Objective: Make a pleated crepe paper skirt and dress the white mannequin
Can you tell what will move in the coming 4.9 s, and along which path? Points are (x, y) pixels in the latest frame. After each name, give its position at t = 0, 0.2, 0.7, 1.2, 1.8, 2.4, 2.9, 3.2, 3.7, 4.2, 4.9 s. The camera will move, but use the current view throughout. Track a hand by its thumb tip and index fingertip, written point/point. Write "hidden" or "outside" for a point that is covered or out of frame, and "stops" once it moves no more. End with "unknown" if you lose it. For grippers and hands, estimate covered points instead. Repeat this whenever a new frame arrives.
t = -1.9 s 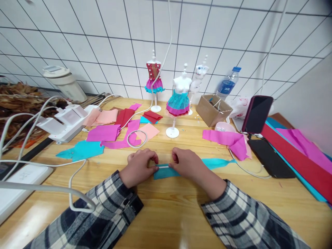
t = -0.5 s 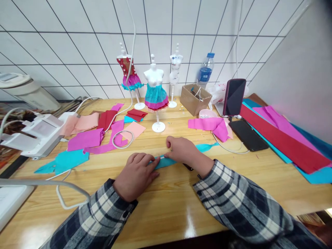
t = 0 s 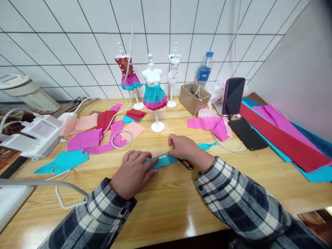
long turquoise crepe paper strip: (170, 160) (168, 159) (161, 162) (159, 163) (169, 159) (173, 156) (174, 151) (168, 155) (168, 156) (166, 157) (165, 158)
black thread snips: (186, 164) (186, 164) hidden hidden (179, 156) (199, 133) stops
short white tape strip: (162, 156) (157, 156) (153, 158) (152, 158) (157, 157) (166, 152) (167, 149) (164, 150) hidden hidden hidden
left hand: (154, 168)/(159, 158) (147, 156)/(151, 149) (153, 157)/(149, 153) (151, 157)/(145, 150) (150, 160)/(143, 160) (168, 154)/(162, 140) (168, 154)/(162, 162) (169, 155)/(168, 157) (167, 155)/(173, 155) (166, 155)/(172, 155) (165, 154)/(169, 157)
right hand: (167, 153)/(171, 145) (167, 150)/(170, 144) (161, 155)/(158, 146) (168, 159)/(153, 159) (180, 156)/(182, 154) (170, 151)/(171, 151) (176, 145)/(175, 143) (170, 151)/(168, 152) (169, 153)/(167, 153) (169, 154)/(168, 155) (168, 155)/(164, 155)

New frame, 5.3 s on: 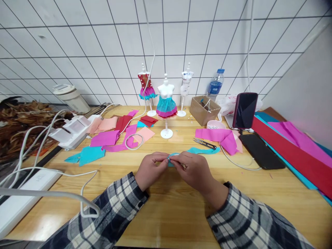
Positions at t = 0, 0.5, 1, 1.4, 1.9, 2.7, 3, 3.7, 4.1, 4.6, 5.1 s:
left hand: (169, 160)/(174, 163) (172, 160)/(176, 164) (170, 160)/(174, 162) (171, 161)/(176, 164) (172, 162)/(177, 167) (172, 162)/(177, 166) (172, 162)/(177, 167) (173, 163)/(178, 167) (174, 163)/(179, 167) (174, 162)/(176, 169) (172, 161)/(177, 165)

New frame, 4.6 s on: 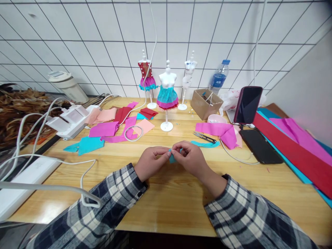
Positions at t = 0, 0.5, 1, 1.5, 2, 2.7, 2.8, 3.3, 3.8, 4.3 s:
long turquoise crepe paper strip: (172, 158) (169, 157) (171, 157) (177, 154) (173, 151) (171, 152) (171, 152) (173, 152) (173, 154) (176, 156)
short white tape strip: hidden hidden hidden (177, 146) (189, 137) (211, 95) (209, 96) hidden hidden hidden
left hand: (173, 154)/(175, 161) (171, 153)/(176, 157) (172, 154)/(177, 159) (171, 153)/(170, 161) (150, 150)/(146, 160) (143, 153)/(136, 158) (143, 154)/(137, 157) (143, 151)/(137, 147) (130, 142)/(133, 139) (132, 140)/(132, 138)
right hand: (173, 152)/(172, 152) (171, 153)/(169, 152) (174, 154)/(172, 154) (180, 143)/(181, 145) (196, 133)/(199, 138) (214, 92)/(215, 93) (212, 97)/(213, 97) (209, 115)/(206, 112) (181, 160)/(180, 161) (189, 154)/(185, 154)

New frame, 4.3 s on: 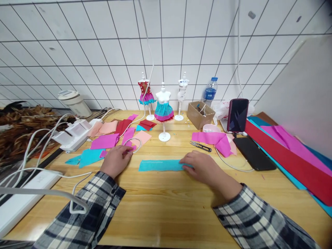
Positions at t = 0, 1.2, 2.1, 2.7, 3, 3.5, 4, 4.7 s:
black thread snips: (201, 147) (205, 148) (182, 168) stops
thin white tape roll: (132, 145) (132, 145) (133, 144) (129, 134) (142, 138) (164, 155) (162, 155) (160, 156)
left hand: (132, 151)/(132, 149) (167, 190)/(170, 172) (133, 149)/(134, 149) (132, 142)/(132, 142) (144, 150)/(146, 144) (167, 170)/(172, 165) (166, 168)/(170, 162) (164, 165)/(166, 166)
right hand: (186, 163)/(183, 163) (202, 150)/(199, 148) (186, 163)/(184, 164) (187, 159)/(183, 158) (180, 162)/(178, 157) (172, 166)/(174, 160) (175, 164)/(176, 157) (183, 159)/(181, 161)

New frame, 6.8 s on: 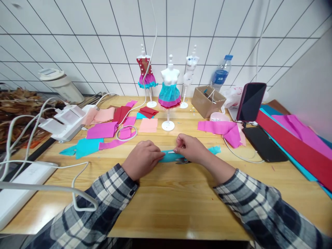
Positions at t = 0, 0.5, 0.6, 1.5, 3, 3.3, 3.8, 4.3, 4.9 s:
long turquoise crepe paper strip: (173, 156) (174, 156) (174, 156) (178, 156) (184, 152) (164, 157) (171, 157) (176, 155) (166, 161)
black thread snips: (183, 161) (183, 161) (183, 161) (183, 161) (194, 146) (195, 144) (196, 140) (198, 136) (191, 122)
left hand: (162, 156)/(165, 156) (163, 158)/(165, 158) (164, 158)/(166, 157) (167, 159)/(170, 156) (166, 160)/(170, 153) (161, 164)/(158, 157) (146, 167)/(148, 162) (145, 168)/(148, 163) (143, 167)/(144, 163)
right hand: (176, 150)/(179, 147) (176, 150)/(180, 149) (176, 150)/(180, 148) (179, 150)/(183, 147) (195, 149)/(196, 149) (169, 165)/(168, 159) (177, 154)/(179, 151) (199, 135)/(197, 134) (173, 165)/(167, 153)

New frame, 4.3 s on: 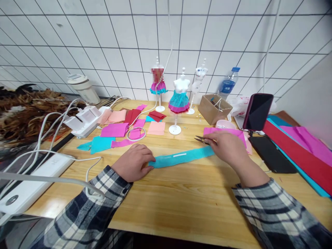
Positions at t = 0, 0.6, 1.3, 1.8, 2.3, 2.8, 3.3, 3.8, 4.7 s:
long turquoise crepe paper strip: (183, 157) (173, 161) (169, 162) (177, 161) (167, 160) (169, 158) (169, 157) (170, 158) (173, 158)
black thread snips: (203, 140) (198, 127) stops
left hand: (152, 167)/(155, 163) (150, 166)/(152, 162) (151, 166)/(151, 164) (152, 163)/(152, 163) (153, 166)/(156, 157) (154, 159)/(157, 159) (154, 155)/(157, 149) (152, 155)/(157, 145) (169, 180)/(170, 159)
right hand: (205, 139)/(202, 139) (178, 167)/(174, 155) (177, 157)/(176, 159) (184, 147)/(185, 150) (174, 164)/(172, 163) (177, 162)/(175, 162) (176, 158)/(177, 158) (177, 157)/(179, 156) (177, 157)/(180, 154)

